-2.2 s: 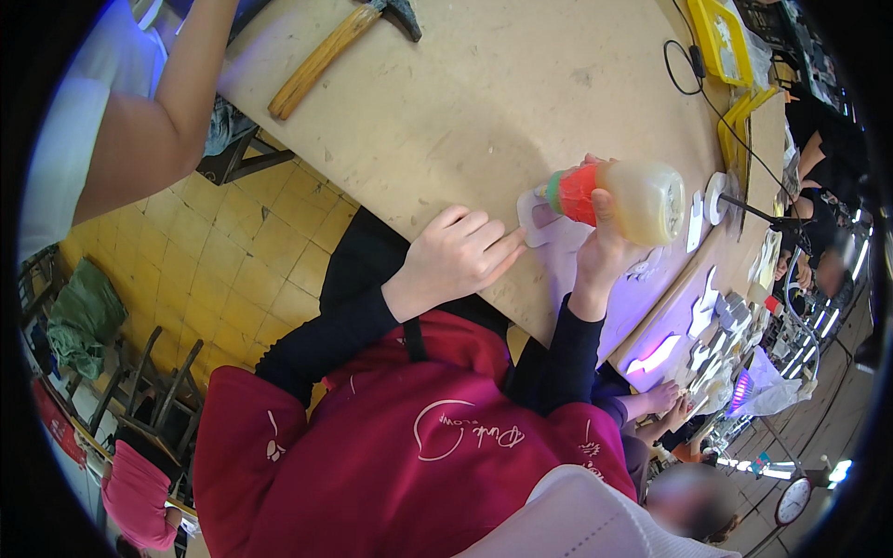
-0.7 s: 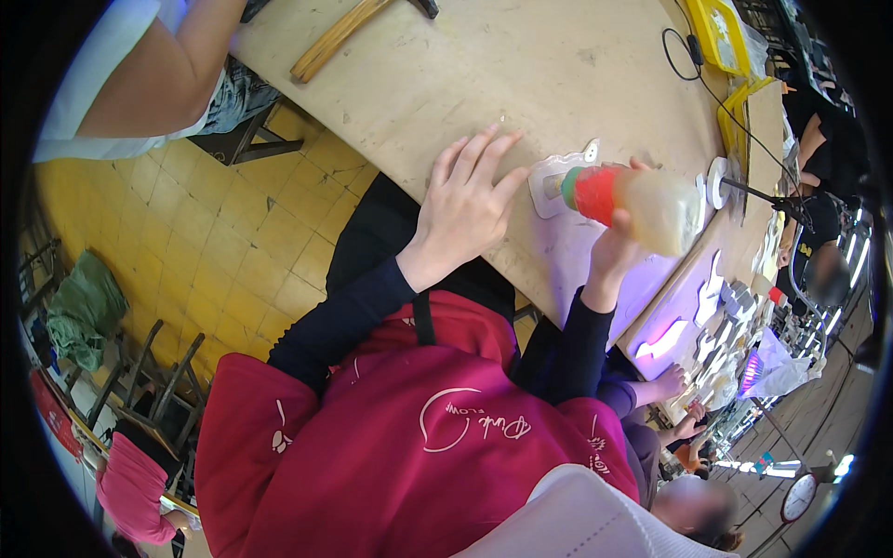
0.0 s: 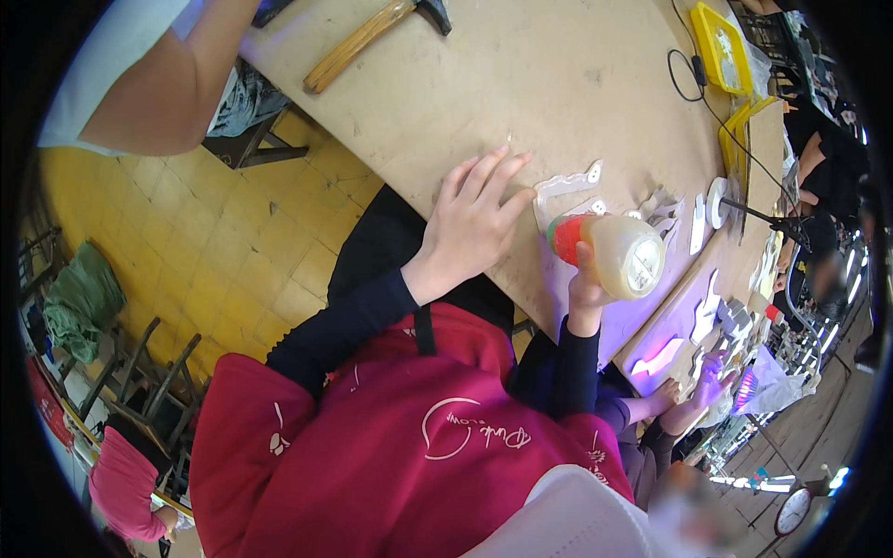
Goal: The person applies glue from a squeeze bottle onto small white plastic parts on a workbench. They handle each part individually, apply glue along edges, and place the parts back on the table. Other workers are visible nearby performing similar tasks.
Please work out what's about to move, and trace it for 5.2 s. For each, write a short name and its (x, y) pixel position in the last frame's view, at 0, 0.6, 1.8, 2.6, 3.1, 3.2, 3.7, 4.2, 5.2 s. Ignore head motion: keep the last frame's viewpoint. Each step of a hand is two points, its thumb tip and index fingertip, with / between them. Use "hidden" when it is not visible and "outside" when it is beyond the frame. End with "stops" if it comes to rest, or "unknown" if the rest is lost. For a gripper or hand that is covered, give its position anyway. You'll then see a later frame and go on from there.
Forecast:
glue squeeze bottle with red band and green cap: (606, 251) (682, 286) (622, 239) (620, 242) (646, 235) (644, 236) (622, 250) (653, 213) (642, 207)
left hand: (507, 212)/(528, 192) (499, 212)/(522, 193) (533, 272)/(531, 212) (534, 264)/(543, 195) (501, 203)/(519, 175) (501, 204)/(520, 179) (502, 208)/(525, 186) stops
right hand: (571, 240)/(595, 219) (700, 313)/(686, 248) (600, 224)/(630, 216) (638, 236)/(638, 224) (640, 216)/(654, 215) (637, 218)/(651, 217) (601, 235)/(631, 229) (652, 196)/(654, 193) (635, 188)/(646, 187)

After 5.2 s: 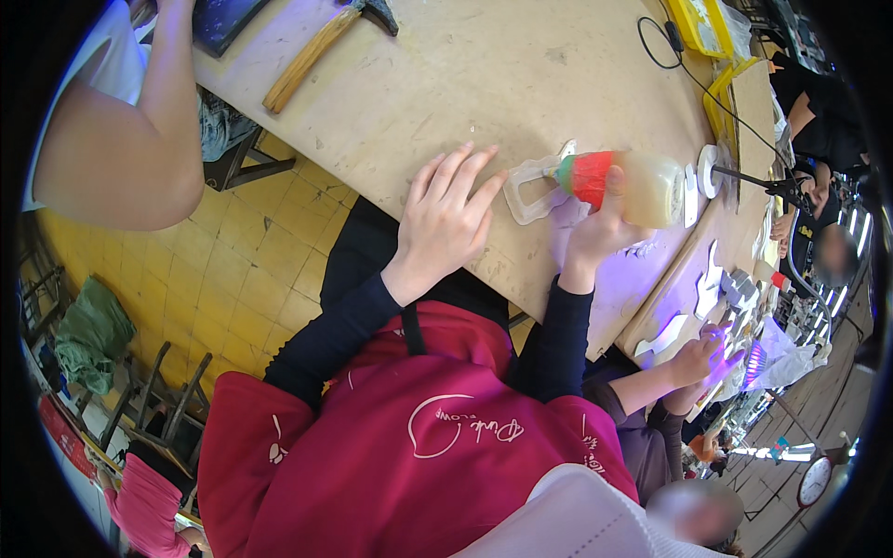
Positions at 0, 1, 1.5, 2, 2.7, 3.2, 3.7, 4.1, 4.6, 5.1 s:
glue squeeze bottle with red band and green cap: (622, 184) (670, 227) (634, 194) (631, 190) (649, 199) (647, 204) (638, 207) (608, 256) (591, 232) (591, 231)
left hand: (479, 204)/(501, 175) (477, 199)/(497, 173) (545, 203)/(555, 199) (539, 203)/(564, 194) (544, 199)/(564, 194) (546, 199)/(564, 193) (537, 187)/(555, 174) (470, 123)/(489, 84) (438, 98)/(442, 63) (439, 101)/(444, 63)
right hand: (613, 164)/(625, 162) (698, 235)/(674, 194) (608, 177)/(635, 172) (597, 170)/(617, 167) (622, 179)/(648, 176) (621, 186)/(647, 183) (636, 201)/(639, 188) (634, 259)/(602, 221) (616, 226)/(581, 210) (618, 226)/(579, 210)

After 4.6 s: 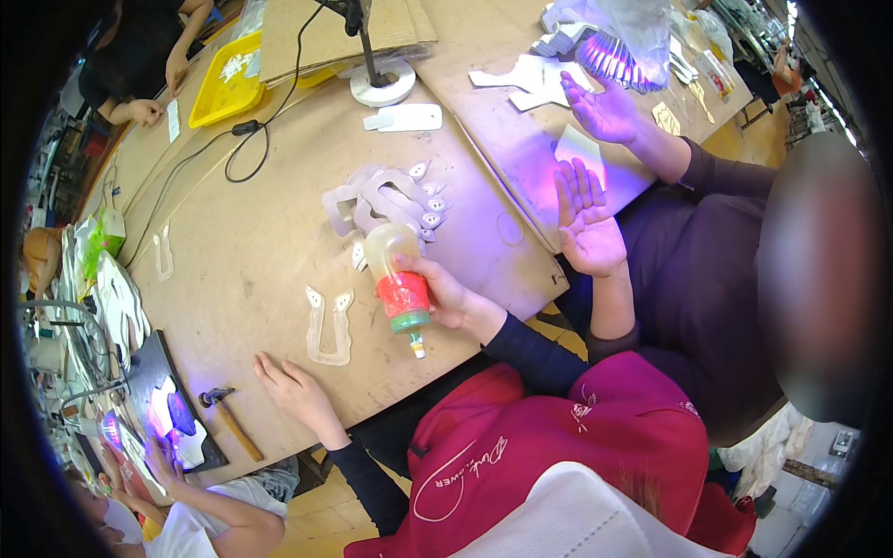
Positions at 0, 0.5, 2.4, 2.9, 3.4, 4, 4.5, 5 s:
glue squeeze bottle with red band and green cap: (399, 279) (402, 276) (404, 270) (406, 270) (412, 266) (402, 271) (435, 270) (451, 264)
right hand: (394, 254)/(380, 281) (397, 250)/(381, 281) (403, 244)/(383, 272) (404, 242)/(382, 271) (408, 243)/(390, 267) (394, 251)/(380, 275) (429, 270)/(455, 232) (647, 152)/(636, 141)

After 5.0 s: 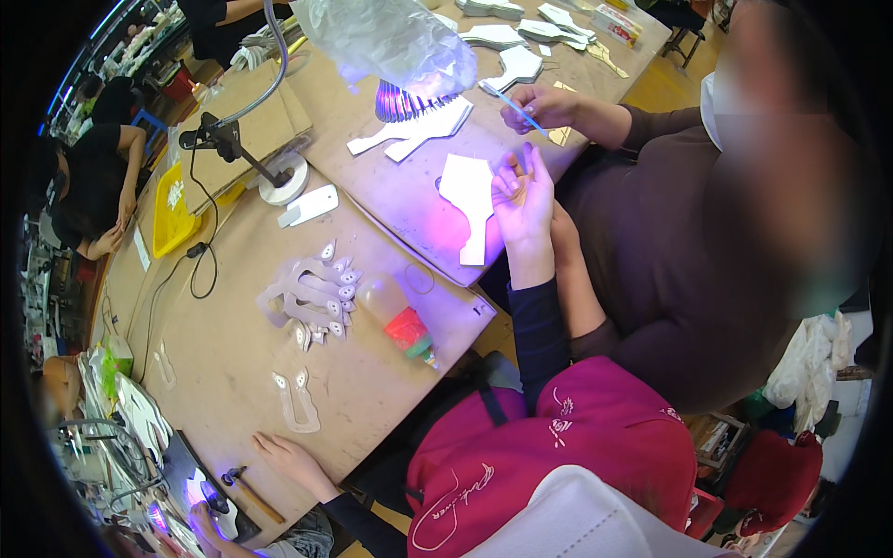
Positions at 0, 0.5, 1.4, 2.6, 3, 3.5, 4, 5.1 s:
glue squeeze bottle with red band and green cap: (395, 317) (395, 317) (388, 319) (368, 357) (373, 338) (366, 341) (371, 329) (345, 299)
left hand: (272, 438)/(253, 435) (273, 438)/(255, 435) (283, 435)/(263, 432) (279, 440)/(260, 435) (276, 444)/(261, 437) (256, 443)/(240, 433) (254, 426)/(238, 415) (307, 424)/(288, 417)
right hand: (535, 146)/(522, 140) (552, 116)/(543, 116) (372, 343)/(378, 280) (351, 396)/(339, 359) (356, 351)/(360, 337) (354, 356)/(353, 341) (357, 333)/(352, 316) (312, 329)/(318, 297)

